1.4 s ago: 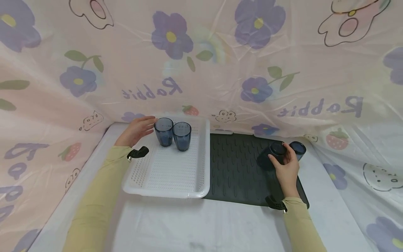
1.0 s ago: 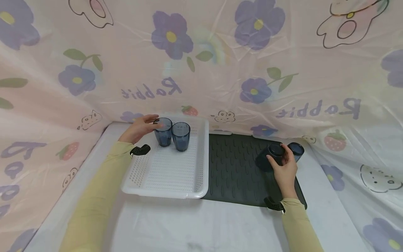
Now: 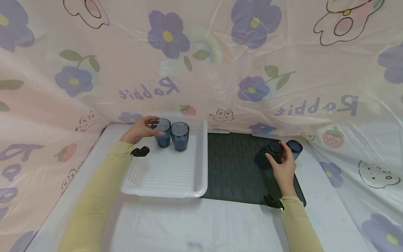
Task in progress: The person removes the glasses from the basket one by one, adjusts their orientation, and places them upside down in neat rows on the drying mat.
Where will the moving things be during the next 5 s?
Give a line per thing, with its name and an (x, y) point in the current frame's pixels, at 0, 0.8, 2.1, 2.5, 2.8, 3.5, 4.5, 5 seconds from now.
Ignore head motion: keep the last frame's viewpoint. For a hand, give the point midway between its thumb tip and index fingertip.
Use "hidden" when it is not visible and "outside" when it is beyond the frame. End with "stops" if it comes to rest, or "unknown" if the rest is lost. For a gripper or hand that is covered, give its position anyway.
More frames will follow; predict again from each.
blue translucent drinking glass: (162, 132) (161, 140) (161, 146) (163, 144) (164, 143) (169, 140) (178, 138) (184, 138)
left hand: (162, 126) (161, 134) (158, 138) (157, 137) (158, 135) (158, 133) (164, 132) (169, 132)

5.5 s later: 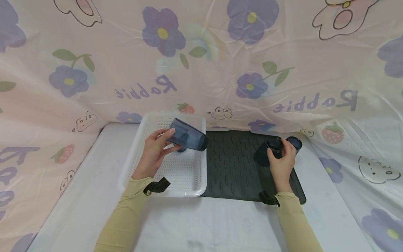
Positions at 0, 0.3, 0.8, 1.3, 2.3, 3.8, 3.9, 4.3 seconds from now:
blue translucent drinking glass: (188, 135) (191, 134) (202, 130) (207, 131) (216, 137) (224, 138) stops
left hand: (173, 130) (177, 129) (186, 124) (193, 125) (202, 130) (207, 138) stops
right hand: (278, 143) (279, 139) (268, 136) (252, 139) (234, 141) (241, 137) (243, 136) (247, 135)

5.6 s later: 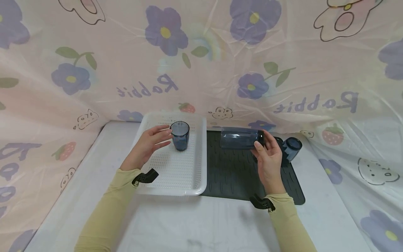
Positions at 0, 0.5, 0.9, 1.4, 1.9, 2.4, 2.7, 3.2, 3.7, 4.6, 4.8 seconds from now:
blue translucent drinking glass: (241, 139) (247, 142) (248, 145) (249, 145) (251, 145) (252, 145) (251, 145) (250, 145) (250, 147) stops
left hand: (170, 129) (169, 121) (169, 120) (170, 120) (172, 120) (174, 120) (176, 120) (180, 121) (181, 122) (181, 128) (181, 128)

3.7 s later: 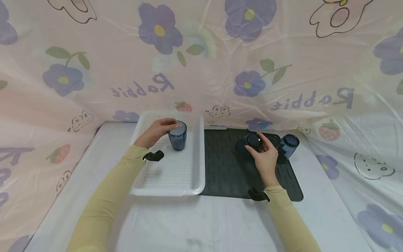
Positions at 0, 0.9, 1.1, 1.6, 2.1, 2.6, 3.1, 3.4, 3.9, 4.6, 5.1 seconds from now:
blue translucent drinking glass: (178, 135) (178, 135) (178, 135) (178, 135) (177, 135) (178, 135) (177, 137) (176, 139) (173, 142) (172, 139) (175, 131)
left hand: (178, 122) (178, 127) (178, 128) (178, 128) (178, 128) (178, 128) (179, 130) (176, 132) (169, 134) (166, 131) (164, 125)
right hand: (255, 139) (254, 139) (254, 139) (253, 138) (251, 139) (252, 140) (253, 140) (255, 140) (258, 140) (260, 140) (264, 140)

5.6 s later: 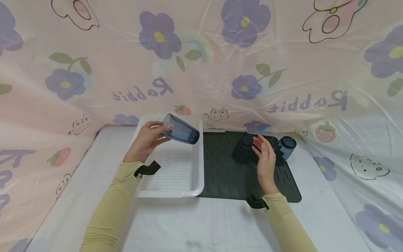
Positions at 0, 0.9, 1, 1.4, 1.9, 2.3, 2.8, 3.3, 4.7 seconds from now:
blue translucent drinking glass: (181, 130) (195, 136) (198, 137) (204, 139) (209, 140) (210, 140) (210, 140) (212, 138) (220, 135)
left hand: (167, 125) (181, 132) (183, 133) (189, 135) (194, 136) (195, 135) (196, 136) (197, 132) (193, 131)

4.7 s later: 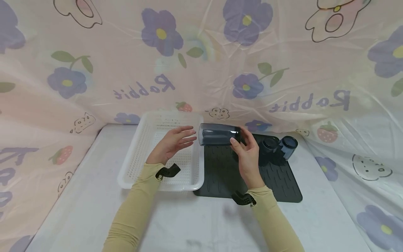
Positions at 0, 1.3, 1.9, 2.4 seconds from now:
blue translucent drinking glass: (220, 134) (227, 143) (225, 147) (225, 148)
left hand: (194, 130) (172, 129) (169, 132) (169, 133)
right hand: (238, 133) (237, 137) (230, 142) (229, 141)

